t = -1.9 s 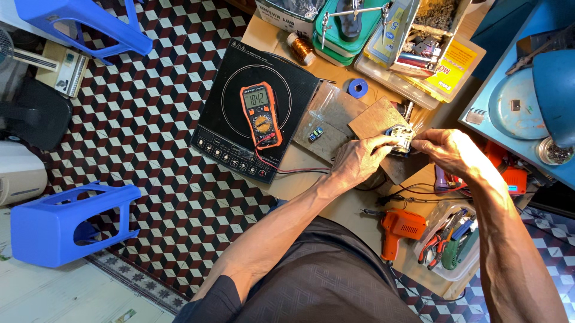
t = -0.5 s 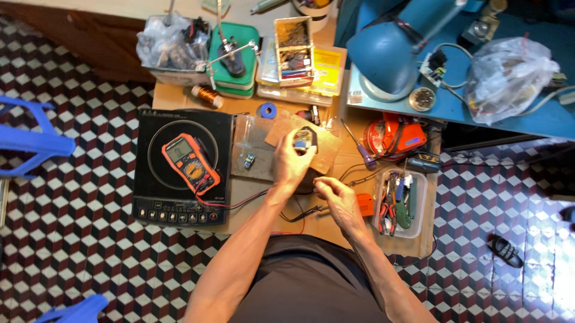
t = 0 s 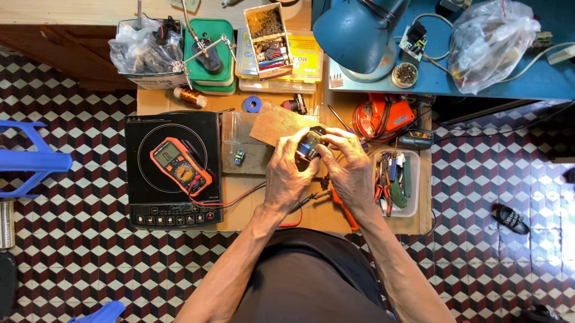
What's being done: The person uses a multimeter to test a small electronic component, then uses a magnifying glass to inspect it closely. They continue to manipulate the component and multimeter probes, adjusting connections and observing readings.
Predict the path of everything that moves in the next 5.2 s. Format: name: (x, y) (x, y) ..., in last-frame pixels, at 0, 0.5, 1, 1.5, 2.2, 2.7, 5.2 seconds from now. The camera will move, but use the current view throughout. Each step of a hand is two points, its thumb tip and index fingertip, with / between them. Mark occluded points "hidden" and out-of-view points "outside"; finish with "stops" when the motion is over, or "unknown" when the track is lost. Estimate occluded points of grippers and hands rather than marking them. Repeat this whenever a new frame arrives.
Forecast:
black power adapter with exposed circuit: (310, 145) (319, 157) (356, 152) (508, 121) (561, 37) outside outside
left hand: (317, 158)/(305, 128) (323, 168)/(319, 136) (352, 169)/(358, 134) (486, 157)/(487, 97) (357, 175)/(345, 154) (399, 171)/(390, 151) (290, 186)/(290, 186)
right hand: (319, 150)/(323, 136) (325, 156)/(331, 142) (361, 148)/(366, 139) (498, 131)/(471, 125) outside (467, 45)/(499, 32) (452, 102)/(452, 92)

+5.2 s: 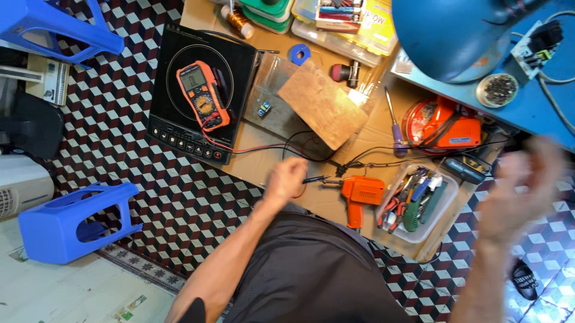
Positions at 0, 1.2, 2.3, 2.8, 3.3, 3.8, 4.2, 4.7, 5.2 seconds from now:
small circuit board: (264, 109) (294, 105) (316, 89) (469, 82) (490, 78) (498, 83) stops
small flat four-pin component: hidden hidden hidden hidden hidden hidden hidden (323, 134) (325, 114)
left hand: (303, 165)/(304, 164) (298, 111)/(297, 93) (259, 151)/(263, 138) (299, 173)/(300, 158) (326, 163)/(329, 151) (402, 70)/(416, 38) (389, 72)/(392, 61) (305, 136)/(312, 117) (259, 156)/(263, 144)
right hand: (527, 159)/(535, 146) (328, 183)/(309, 212) (307, 92)/(315, 79) (461, 79)/(487, 71) (479, 83)/(525, 65) (406, 201)/(421, 194) (387, 192)/(394, 185) (322, 135)/(327, 125) (328, 124)/(342, 111)

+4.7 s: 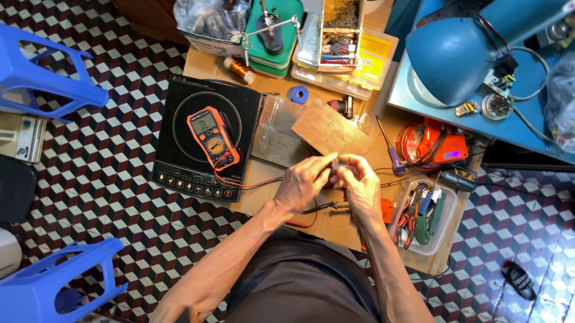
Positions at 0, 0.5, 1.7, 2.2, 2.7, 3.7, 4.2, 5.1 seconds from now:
small flat four-pin component: (335, 168) (329, 152) stops
red multimeter probe: (298, 223) (298, 223) (271, 227) (276, 228) (308, 249) (311, 250) (382, 230) (255, 206)
black multimeter probe: (319, 207) (319, 207) (319, 207) (319, 207) (325, 228) (336, 236) (375, 224) (255, 204)
rectangular wooden board: (331, 133) (326, 142) (332, 148) stops
left hand: (328, 170)/(334, 153) (274, 194)/(275, 182) (224, 184)/(232, 188) (224, 179)/(234, 184) (221, 180)/(232, 188) (331, 265)/(327, 274) (270, 279)/(265, 274) (216, 222)/(214, 198)
right hand: (339, 168)/(341, 159) (341, 158)/(351, 146) (247, 219)/(252, 217) (278, 197)/(272, 192) (320, 286)/(317, 239) (277, 284)/(278, 268) (360, 262)/(344, 239) (232, 234)/(232, 243)

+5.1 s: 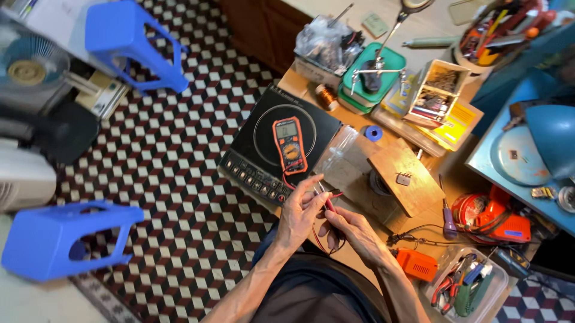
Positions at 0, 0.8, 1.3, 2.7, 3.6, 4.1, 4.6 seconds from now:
red multimeter probe: (328, 203) (327, 203) (320, 198) (345, 199) (348, 191) (354, 190) (367, 188)
black multimeter probe: (322, 203) (321, 204) (317, 201) (342, 204) (346, 198) (351, 197) (357, 189)
left hand: (323, 195)/(322, 176) (310, 187)/(318, 186) (303, 185)/(312, 185) (288, 155)/(286, 153) (285, 150)/(285, 148) (286, 156)/(280, 142) (361, 184)/(366, 192)
right hand: (330, 212)/(320, 222) (327, 210)/(318, 215) (321, 205)/(313, 210) (343, 202)/(336, 206) (345, 195)/(339, 199) (351, 194)/(345, 196) (365, 189)/(356, 188)

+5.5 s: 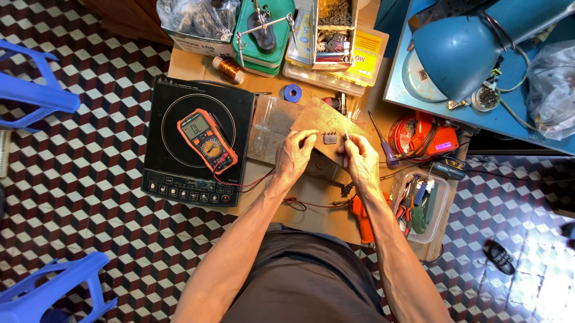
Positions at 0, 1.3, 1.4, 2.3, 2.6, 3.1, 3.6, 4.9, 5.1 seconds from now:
small flat four-pin component: (330, 139) (339, 136) (338, 135) (389, 131) (392, 129) (391, 124) (404, 107) (337, 105) (288, 115)
red multimeter probe: (348, 150) (356, 149) (355, 150) (391, 155) (393, 154) (391, 149) (402, 129) (365, 137) (300, 143)
black multimeter probe: (303, 143) (318, 147) (317, 149) (363, 141) (366, 139) (364, 135) (367, 114) (319, 120) (273, 133)
left hand: (313, 137)/(314, 132) (327, 146)/(326, 135) (330, 148)/(327, 138) (376, 139)/(377, 127) (380, 137)/(381, 124) (377, 132)/(378, 121) (390, 110)/(391, 103) (335, 104)/(337, 108) (278, 115)/(280, 118)
right hand: (346, 140)/(341, 135) (347, 141)/(349, 133) (347, 140)/(349, 133) (395, 138)/(395, 133) (399, 136)/(398, 131) (398, 131)/(396, 126) (412, 112)/(410, 106) (365, 121)/(359, 125) (311, 142)/(312, 136)

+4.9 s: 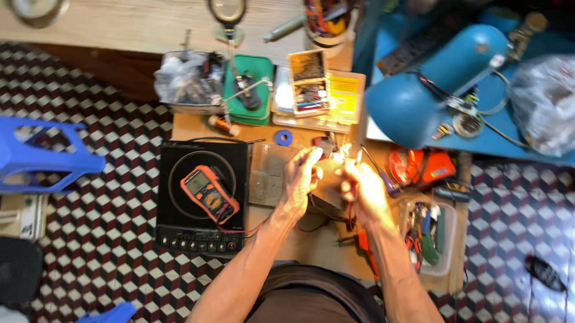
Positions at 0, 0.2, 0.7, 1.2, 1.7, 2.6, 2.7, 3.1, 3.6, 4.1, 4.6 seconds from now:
small flat four-pin component: (318, 153) (274, 166) (225, 208) (230, 183) (366, 174) (352, 177) (352, 175) (354, 174) hidden hidden hidden
magnifying glass on clip stand: (232, 56) (232, 56) (217, 60) (272, 176) (342, 235) (375, 228) (385, 229) (345, 234) (376, 224) (372, 215) (373, 215)
red multimeter probe: (355, 175) (292, 186) (257, 188) stops
black multimeter probe: (304, 168) (261, 184) (208, 236) hidden hidden hidden hidden hidden hidden hidden hidden
left hand: (317, 152)/(320, 153) (264, 166)/(267, 168) (216, 213)/(230, 212) (229, 184)/(240, 185) (354, 176)/(364, 175) (343, 181)/(350, 181) (342, 180)/(347, 180) (339, 176)/(349, 170) (348, 174)/(353, 173) (353, 178)/(359, 177) (346, 182)/(353, 177)
right hand: (350, 163)/(346, 166) (299, 188)/(302, 180) (208, 59)/(222, 55) (288, 196)/(283, 201) (338, 238)/(341, 228) (373, 239)/(358, 224) (381, 237)/(368, 224) (346, 238)/(336, 232) (369, 234)/(363, 225) (365, 221)/(363, 212) (367, 220)/(369, 208)

